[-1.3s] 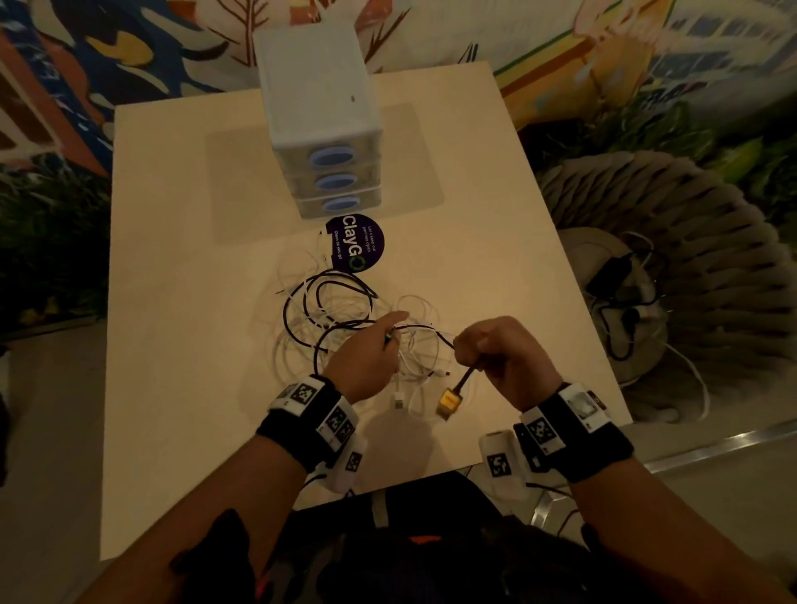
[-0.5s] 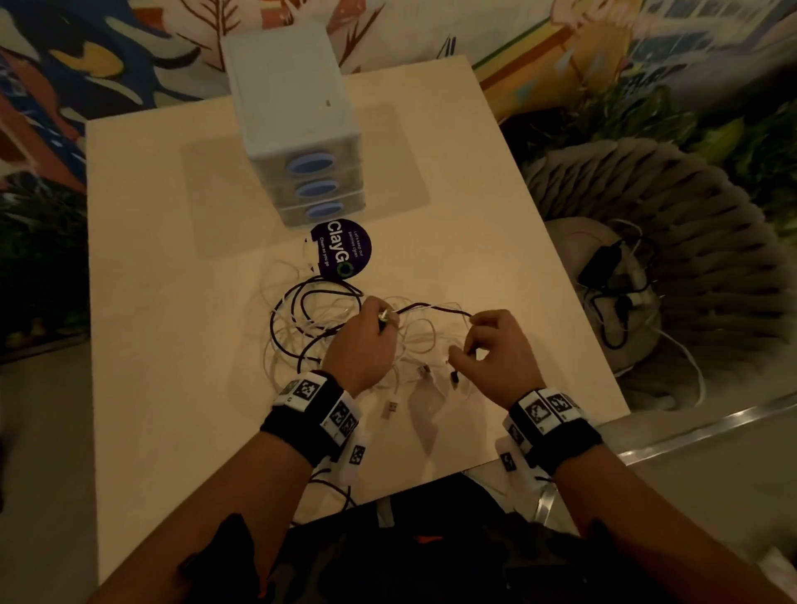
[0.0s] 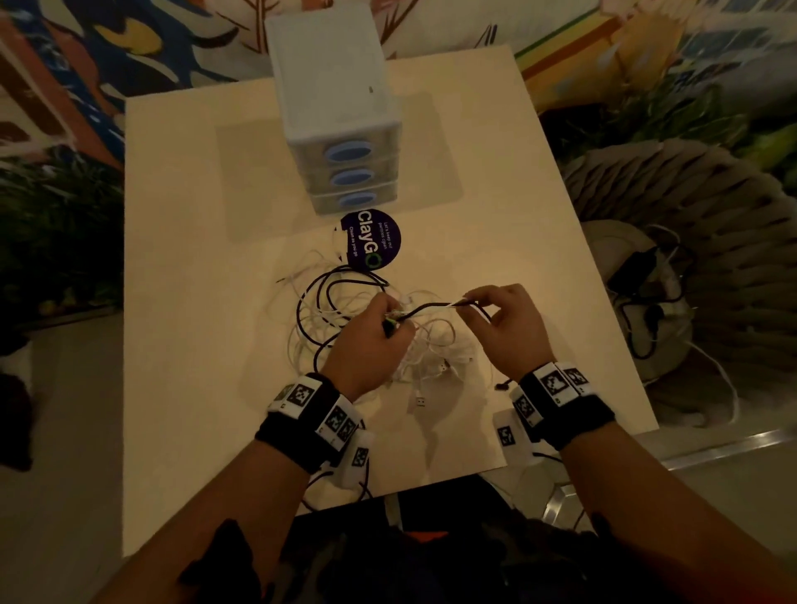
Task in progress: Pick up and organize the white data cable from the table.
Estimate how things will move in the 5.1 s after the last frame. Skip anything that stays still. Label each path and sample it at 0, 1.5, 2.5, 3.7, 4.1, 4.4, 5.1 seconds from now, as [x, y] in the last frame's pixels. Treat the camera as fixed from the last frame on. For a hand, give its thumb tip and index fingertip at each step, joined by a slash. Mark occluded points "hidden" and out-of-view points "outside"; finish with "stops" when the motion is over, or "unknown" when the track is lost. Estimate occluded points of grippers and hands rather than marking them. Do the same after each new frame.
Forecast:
black cable with yellow plugs: [364, 305] [379, 296] [365, 327] [360, 295] [365, 307] stops
tangle of white data cables: [386, 334] [382, 335] [382, 335] [386, 329] [395, 320] [394, 321] [386, 327]
left hand: [411, 318]/[403, 320] [370, 301]/[383, 322] [340, 328]/[360, 322] [378, 299]/[393, 315] [396, 328]/[399, 321] [400, 332]/[393, 332] [382, 369]/[380, 367]
right hand: [461, 306]/[461, 299] [459, 296]/[459, 300] [439, 301]/[442, 297] [426, 308]/[417, 326] [444, 270]/[433, 273] [443, 266]/[436, 267] [430, 270]/[421, 272]

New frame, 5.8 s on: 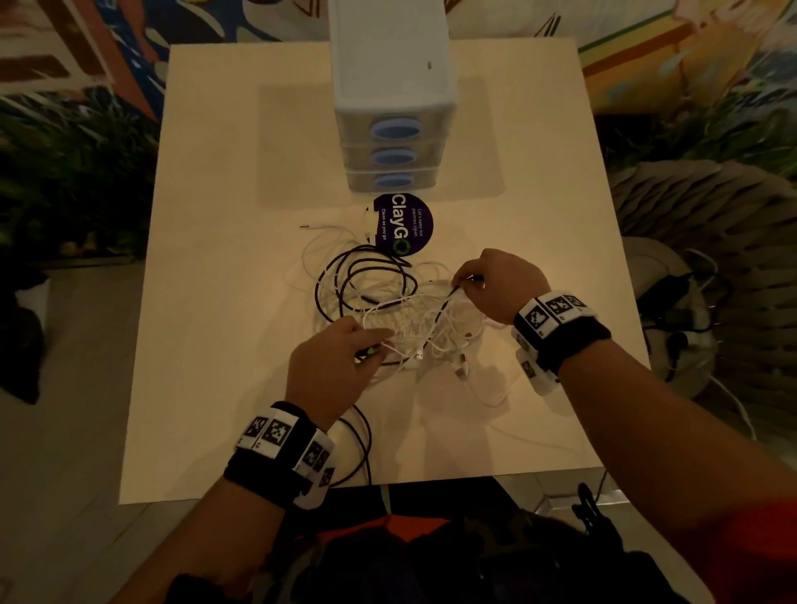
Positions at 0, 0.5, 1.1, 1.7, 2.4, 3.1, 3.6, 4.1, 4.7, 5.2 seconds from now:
black cable with yellow plugs: [386, 299] [387, 306] [391, 298] [389, 293] [399, 281] [405, 287] [402, 291] [397, 296] [389, 292] [369, 293]
tangle of white data cables: [406, 320] [406, 328] [407, 324] [404, 323] [403, 304] [401, 311] [402, 309] [397, 314] stops
left hand: [386, 347]/[391, 331] [377, 349]/[375, 348] [387, 377]/[391, 363] [383, 372]/[385, 361] [375, 327]/[382, 330] [421, 340]/[420, 336] [392, 313]/[399, 324] [384, 309]/[402, 321] [411, 320]/[417, 320] [423, 323]/[423, 315]
right hand: [464, 275]/[453, 284] [459, 276]/[448, 283] [465, 282]/[450, 290] [453, 282]/[441, 265] [407, 348]/[404, 328] [430, 335]/[420, 304] [423, 336]/[421, 331] [406, 355]/[403, 328] [415, 331]/[406, 324] [417, 326]/[409, 321]

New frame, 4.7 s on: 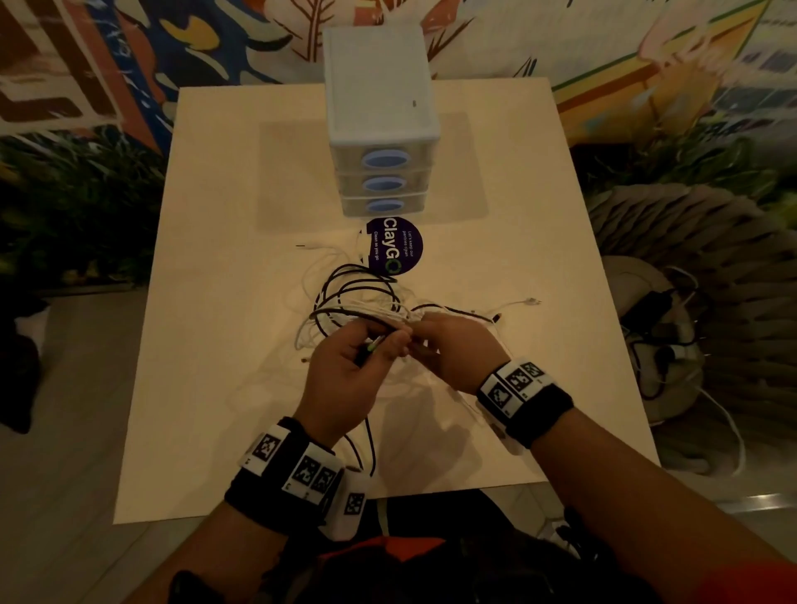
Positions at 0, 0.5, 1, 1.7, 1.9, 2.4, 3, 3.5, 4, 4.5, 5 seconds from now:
black cable with yellow plugs: [380, 305] [362, 307] [337, 309] [345, 310] [345, 326] [331, 296] [330, 297] [342, 302] [361, 282] [380, 330] [396, 321]
tangle of white data cables: [386, 318] [383, 325] [394, 327] [390, 314] [387, 309] [389, 307] [390, 308] [391, 315] [386, 339] stops
left hand: [400, 329]/[406, 329] [411, 333]/[412, 326] [343, 307]/[358, 313] [426, 328]/[423, 305] [430, 330]/[424, 320] [364, 295]/[375, 305] [355, 299]/[365, 310] [359, 301]/[372, 312] [393, 317]/[404, 307] [301, 315]/[299, 354] [358, 363]/[355, 368]
right hand: [406, 343]/[398, 337] [407, 339]/[400, 334] [420, 317]/[415, 316] [424, 330]/[420, 327] [422, 336]/[420, 333] [406, 317]/[397, 289] [414, 308]/[406, 302] [428, 324]/[412, 275] [459, 267]/[453, 284] [580, 226]/[584, 252] [584, 248]/[585, 275]

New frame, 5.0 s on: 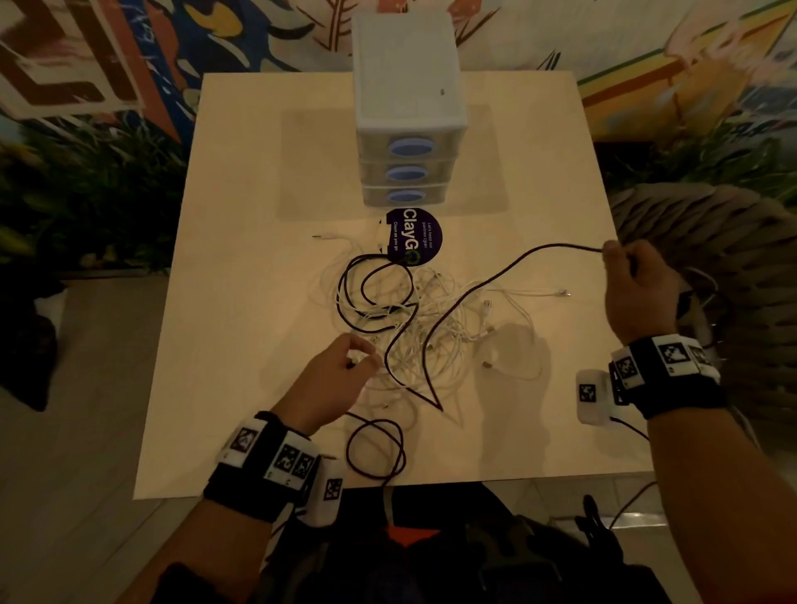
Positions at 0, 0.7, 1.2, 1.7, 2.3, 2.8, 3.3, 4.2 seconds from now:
black cable with yellow plugs: [415, 311] [415, 305] [403, 294] [406, 293] [402, 292] [399, 298] [396, 290] [376, 292]
tangle of white data cables: [418, 334] [418, 334] [418, 334] [419, 312] [419, 314] [423, 315] [423, 315] [414, 318]
left hand: [378, 351]/[374, 356] [376, 311]/[377, 317] [377, 310]/[383, 297] [383, 310]/[395, 292] [383, 312]/[385, 317] [401, 320]/[401, 326] [401, 308]/[395, 300] [332, 267]/[345, 293]
right hand: [611, 243]/[610, 270] [554, 313]/[552, 302] [419, 353]/[408, 343] [398, 362]/[396, 341] [408, 341]/[423, 347] [419, 337]/[424, 338] [434, 326]/[430, 324] [454, 319]/[448, 328]

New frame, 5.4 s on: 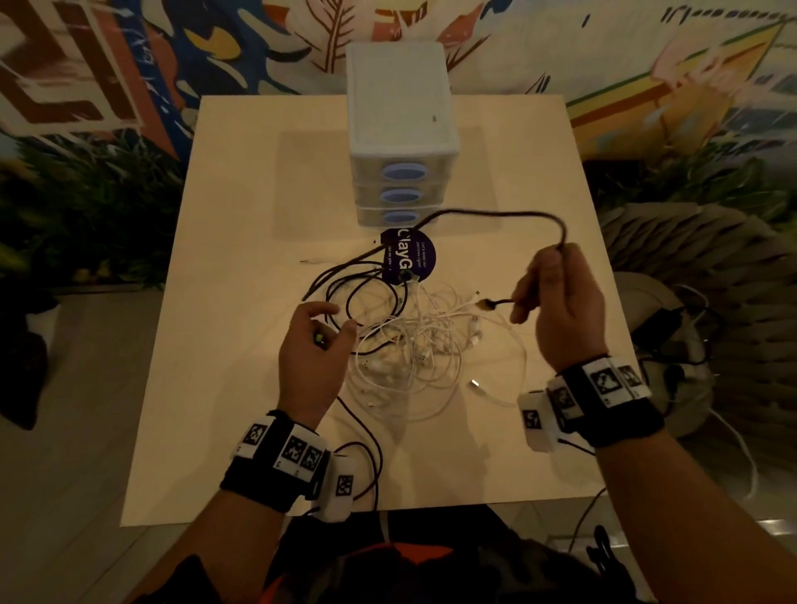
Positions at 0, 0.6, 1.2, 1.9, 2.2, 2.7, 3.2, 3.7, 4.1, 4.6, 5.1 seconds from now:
black cable with yellow plugs: [392, 264] [380, 333] [402, 333] [389, 321] [389, 314] [371, 301] [368, 294] [375, 291] [374, 291] [372, 283] [370, 304]
tangle of white data cables: [417, 342] [417, 342] [417, 342] [417, 342] [417, 342] [387, 324] [388, 319] [395, 316] [394, 316] [395, 323] [395, 333]
left hand: [351, 318]/[337, 311] [331, 295]/[344, 282] [435, 377]/[448, 357] [352, 312]/[348, 316] [341, 291]/[353, 305] [321, 276]/[340, 285] [339, 284]/[342, 278] [371, 291]/[372, 289] [362, 278]/[373, 290] [335, 271]/[349, 279] [313, 260]/[331, 267]
right hand: [552, 251]/[532, 272] [519, 368]/[505, 356] [455, 261]/[445, 308] [438, 291]/[428, 296] [428, 293]/[427, 304] [411, 289]/[413, 303] [397, 284]/[389, 281] [400, 283]/[395, 274] [393, 281]/[390, 282] [399, 270]/[412, 286] [393, 291]/[391, 275]

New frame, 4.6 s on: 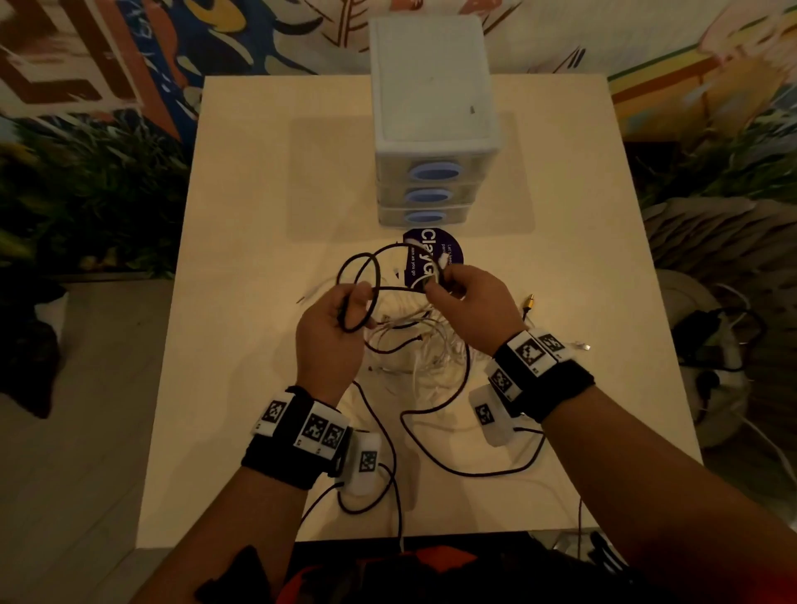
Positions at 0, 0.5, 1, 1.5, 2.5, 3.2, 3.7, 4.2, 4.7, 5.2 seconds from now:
black cable with yellow plugs: [398, 299] [397, 323] [406, 342] [395, 324] [383, 313] [392, 299] [369, 303] [367, 289] [365, 288] [354, 285]
tangle of white data cables: [423, 342] [423, 355] [428, 360] [430, 356] [426, 356] [429, 361] [428, 362] [431, 373] [432, 372] [434, 366]
left hand: [359, 286]/[374, 295] [336, 278]/[355, 284] [412, 300]/[415, 284] [383, 283]/[376, 260] [408, 306]/[411, 310] [418, 319]/[417, 322] [329, 280]/[341, 286] [388, 304]/[406, 323] [402, 305]/[413, 313] [346, 289]/[375, 292]
right hand: [428, 284]/[442, 301] [422, 308]/[419, 288] [408, 306]/[405, 304] [413, 314]/[418, 318] [404, 335]/[413, 339] [411, 340]/[418, 342] [417, 342]/[420, 342] [408, 347]/[411, 349] [412, 332]/[406, 327] [417, 329]/[415, 328]

